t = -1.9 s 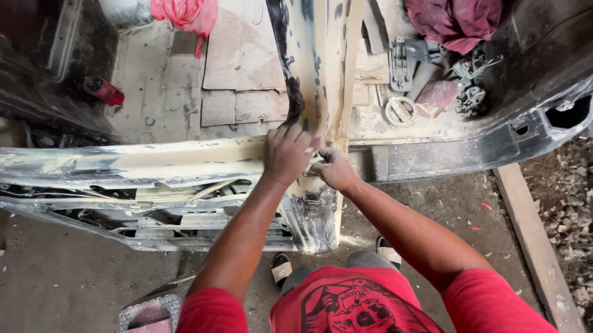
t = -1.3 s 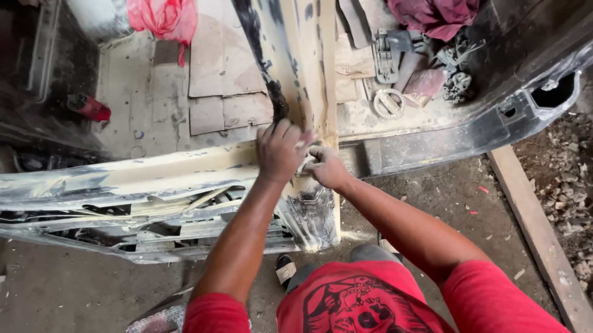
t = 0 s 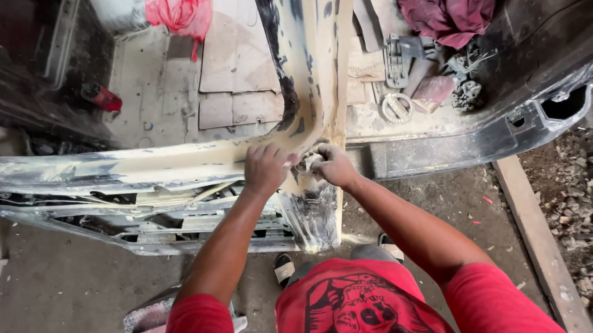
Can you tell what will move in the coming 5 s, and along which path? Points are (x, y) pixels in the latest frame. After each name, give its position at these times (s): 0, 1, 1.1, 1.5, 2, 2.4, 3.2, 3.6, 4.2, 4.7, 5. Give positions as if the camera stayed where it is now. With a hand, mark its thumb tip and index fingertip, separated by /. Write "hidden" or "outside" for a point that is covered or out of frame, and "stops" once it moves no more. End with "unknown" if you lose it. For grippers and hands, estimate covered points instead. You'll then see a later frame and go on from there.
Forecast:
folded piece of sandpaper: (292, 159) (305, 151) (315, 129) (316, 134) (314, 131) (322, 122) (296, 150) (274, 153) (302, 148) (295, 149) (233, 163)
crumpled dusty rag: (312, 160) (315, 158) (315, 162) (318, 160) (317, 159) (315, 162) (312, 161) (315, 159) (313, 161) (315, 159) (336, 143)
left hand: (299, 156)/(286, 158) (306, 146)/(294, 149) (317, 128)/(305, 132) (322, 131)/(307, 139) (321, 134)/(305, 131) (326, 126)/(313, 123) (304, 152)/(292, 149) (284, 155)/(276, 152) (310, 150)/(294, 151) (300, 155)/(289, 154) (241, 165)/(226, 162)
right hand: (311, 167)/(308, 157) (314, 163)/(310, 155) (313, 167)/(309, 157) (313, 166)/(309, 155) (314, 163)/(310, 156) (313, 165)/(309, 156) (312, 164)/(309, 157) (314, 161)/(310, 150) (313, 163)/(312, 157) (313, 159)/(316, 152) (333, 145)/(336, 139)

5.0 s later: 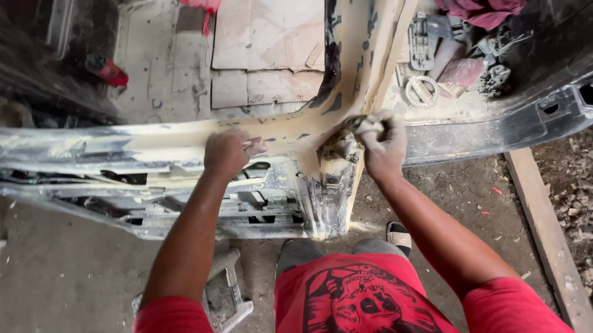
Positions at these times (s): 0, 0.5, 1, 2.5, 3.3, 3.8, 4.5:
folded piece of sandpaper: (255, 146) (248, 137) (235, 135) (179, 138) (158, 159) (161, 156) (209, 147)
crumpled dusty rag: (367, 127) (263, 163) (289, 134) (209, 135) (225, 144) (248, 140) (302, 120)
left hand: (264, 148)/(247, 145) (254, 129)/(244, 133) (237, 126)/(239, 127) (170, 126)/(181, 124) (145, 151)/(154, 149) (149, 148)/(157, 144) (203, 142)/(208, 137)
right hand: (364, 128)/(368, 122) (267, 171)/(262, 161) (281, 143)/(277, 137) (204, 166)/(205, 153) (221, 156)/(217, 148) (255, 154)/(245, 137) (310, 139)/(294, 128)

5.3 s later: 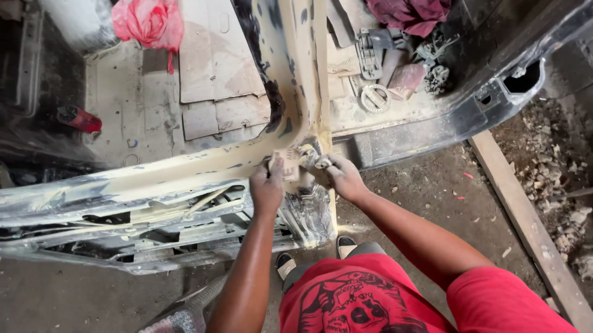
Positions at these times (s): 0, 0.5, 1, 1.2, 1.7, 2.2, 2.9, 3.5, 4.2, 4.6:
folded piece of sandpaper: (286, 166) (312, 171) (325, 158) (331, 154) (331, 158) (305, 157) (299, 141) (314, 135) (319, 135) (313, 129)
crumpled dusty rag: (318, 161) (331, 163) (336, 163) (348, 178) (342, 192) (317, 182) (263, 144) (265, 147) (269, 142) (269, 143)
left hand: (278, 160)/(282, 160) (298, 162)/(302, 164) (271, 172)/(297, 163) (278, 166)/(296, 160) (336, 175)/(332, 164) (320, 181)/(324, 177) (266, 150)/(257, 137) (273, 153)/(261, 143) (275, 145)/(256, 131) (277, 146)/(258, 133)
right hand: (324, 166)/(315, 161) (318, 163)/(314, 166) (323, 164)/(324, 164) (338, 147)/(331, 150) (329, 162)/(325, 157) (313, 156)/(313, 158) (293, 142)/(299, 131) (312, 134)/(321, 132) (320, 137)/(327, 135) (303, 128)/(313, 129)

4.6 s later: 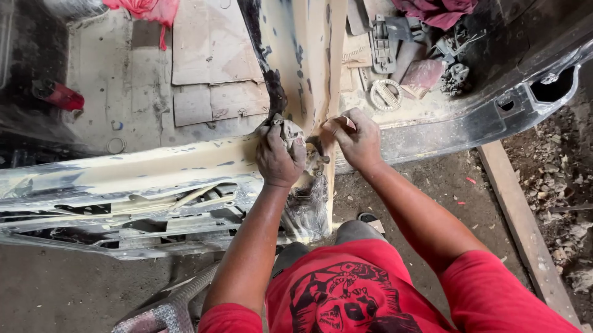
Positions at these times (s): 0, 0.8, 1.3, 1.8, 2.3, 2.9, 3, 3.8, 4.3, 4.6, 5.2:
right hand: (327, 122)/(337, 125) (329, 124)/(343, 128) (332, 124)/(346, 125) (335, 128)/(334, 119) (334, 125)/(339, 127) (329, 122)/(334, 126) (327, 123)/(337, 124) (327, 133)/(337, 128) (334, 131)/(336, 124) (345, 124)/(347, 128) (329, 134)/(338, 129)

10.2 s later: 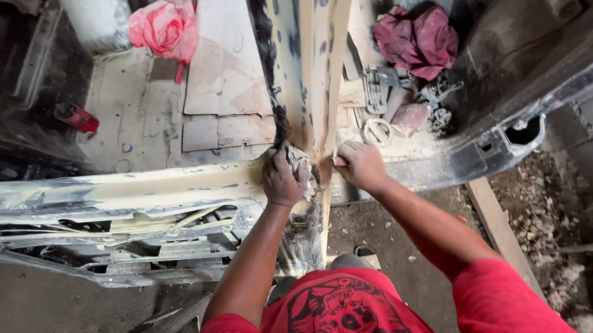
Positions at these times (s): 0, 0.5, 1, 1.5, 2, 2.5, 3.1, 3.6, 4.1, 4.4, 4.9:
folded piece of sandpaper: (336, 160) (337, 156) (338, 143) (335, 147) (336, 153) (332, 153) (335, 146) (337, 140) (336, 142) (339, 141) (337, 147)
right hand: (334, 161)/(343, 158) (331, 156)/(342, 153) (335, 147)/(340, 149) (330, 150)/(332, 145) (328, 152)/(339, 150) (329, 149)/(334, 147) (334, 151)/(340, 151) (332, 143)/(337, 146) (328, 144)/(334, 144) (332, 139)/(340, 145) (330, 152)/(342, 155)

